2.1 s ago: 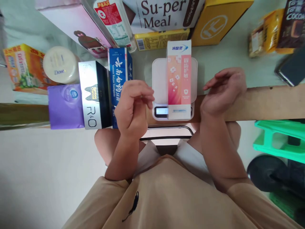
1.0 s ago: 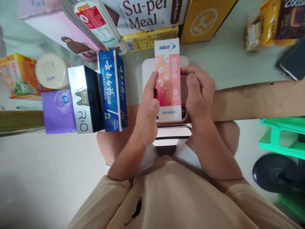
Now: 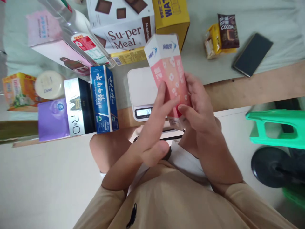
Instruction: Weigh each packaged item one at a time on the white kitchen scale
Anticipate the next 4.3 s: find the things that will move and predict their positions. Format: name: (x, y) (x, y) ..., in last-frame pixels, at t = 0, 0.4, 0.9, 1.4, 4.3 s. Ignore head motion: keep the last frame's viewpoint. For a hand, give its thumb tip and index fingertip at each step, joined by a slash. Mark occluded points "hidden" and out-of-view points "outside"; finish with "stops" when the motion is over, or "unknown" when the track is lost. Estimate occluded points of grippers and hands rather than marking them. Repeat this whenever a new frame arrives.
pink toothpaste box: (168, 78) (190, 91) (238, 93) (243, 93) (245, 97)
silver and black R&O toothpaste box: (78, 106) (78, 106) (78, 106) (78, 106) (133, 84)
left hand: (169, 157)/(178, 96) (186, 185)/(202, 119) (172, 165)/(196, 122) (168, 153)/(191, 119) (107, 102)/(138, 87)
right hand: (174, 105)/(177, 76) (187, 122)/(200, 87) (240, 100)/(244, 87) (245, 92)/(250, 85) (151, 103)/(144, 86)

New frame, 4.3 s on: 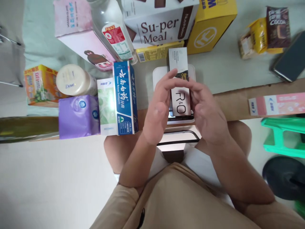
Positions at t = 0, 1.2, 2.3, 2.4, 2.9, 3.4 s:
silver and black R&O toothpaste box: (179, 83) (190, 90) (187, 87) (190, 87) (221, 88) (251, 154)
left hand: (167, 105)/(187, 87) (162, 124)/(161, 128) (181, 114)/(178, 89) (184, 117)/(182, 90) (215, 161)/(220, 116) (191, 136)/(185, 103)
right hand: (190, 105)/(180, 85) (224, 104)/(213, 96) (191, 112)/(188, 88) (191, 112)/(188, 88) (185, 122)/(215, 90) (256, 172)/(259, 129)

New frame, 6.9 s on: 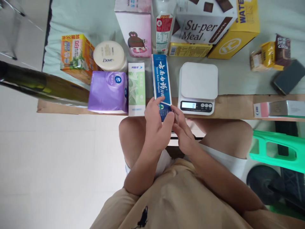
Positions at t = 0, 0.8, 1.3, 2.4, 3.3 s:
blue toothpaste box: (162, 86) (215, 78) (214, 71) (209, 72) (209, 72)
left hand: (169, 111)/(164, 99) (225, 136)/(224, 99) (233, 105)/(229, 81) (182, 102)/(183, 114) (193, 111)/(200, 98)
right hand: (170, 120)/(168, 105) (229, 131)/(216, 107) (231, 109)/(219, 89) (240, 119)/(229, 117) (231, 99)/(233, 87)

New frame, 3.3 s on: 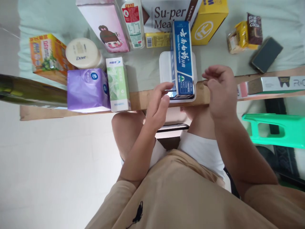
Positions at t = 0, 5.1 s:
left hand: (165, 98)/(174, 85) (108, 109)/(119, 101)
right hand: (205, 83)/(206, 70) (152, 105)/(148, 98)

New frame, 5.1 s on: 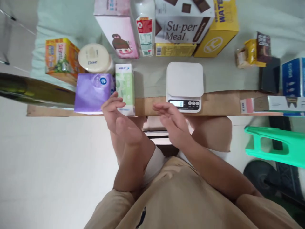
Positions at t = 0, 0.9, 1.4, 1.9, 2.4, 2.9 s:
light green toothpaste box: (125, 89) (116, 85) (122, 84) (201, 71) (193, 72) (193, 75)
left hand: (116, 119)/(126, 110) (114, 107)/(125, 104) (134, 110)/(131, 93) (203, 107)/(202, 84) (186, 104)/(185, 80) (158, 105)/(161, 108)
right hand: (158, 115)/(154, 107) (133, 110)/(134, 101) (133, 115)/(138, 95) (206, 109)/(202, 89) (207, 99)/(200, 87) (239, 124)/(228, 121)

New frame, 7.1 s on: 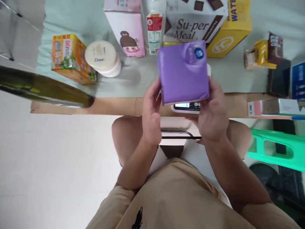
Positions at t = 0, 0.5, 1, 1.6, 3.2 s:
purple tissue pack: (183, 73) (206, 66) (203, 66) (203, 66) (205, 66)
left hand: (158, 113)/(161, 82) (193, 85)/(190, 68) (162, 88)/(159, 88) (160, 88)/(163, 89) (193, 96)/(191, 74)

